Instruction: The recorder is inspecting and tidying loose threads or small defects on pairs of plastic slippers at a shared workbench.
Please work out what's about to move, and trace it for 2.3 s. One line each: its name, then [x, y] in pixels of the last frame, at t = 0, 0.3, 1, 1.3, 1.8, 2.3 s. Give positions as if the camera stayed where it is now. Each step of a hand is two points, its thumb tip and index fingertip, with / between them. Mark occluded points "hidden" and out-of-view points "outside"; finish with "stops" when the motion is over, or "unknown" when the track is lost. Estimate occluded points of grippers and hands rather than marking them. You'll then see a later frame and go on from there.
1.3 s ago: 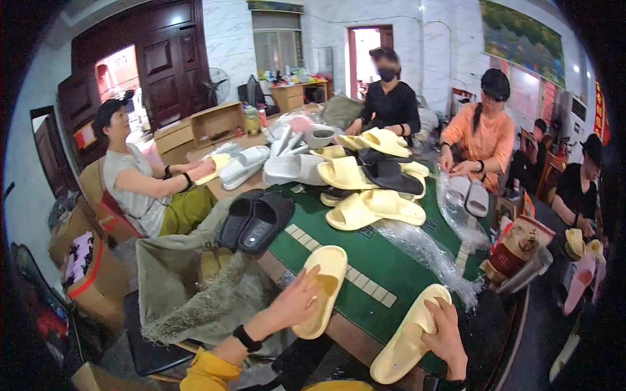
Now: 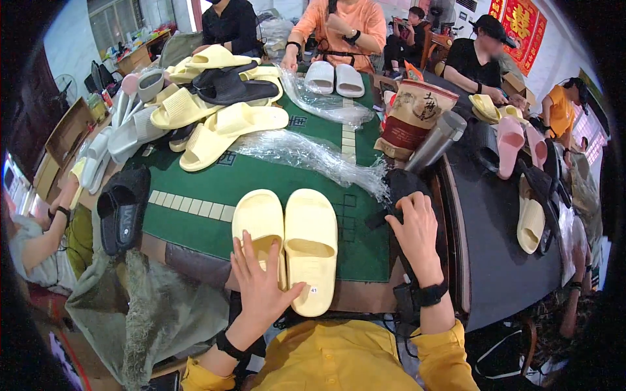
left hand: [302, 284]/[274, 244] [307, 281]/[284, 248] [196, 226]/[205, 221] [319, 282]/[327, 266] [328, 287]/[328, 280] [204, 273]/[200, 256]
right hand: [391, 218]/[402, 208] [397, 205]/[400, 204] [474, 231]/[463, 207] [328, 305]/[318, 286] [355, 277]/[352, 252] [367, 283]/[362, 277]

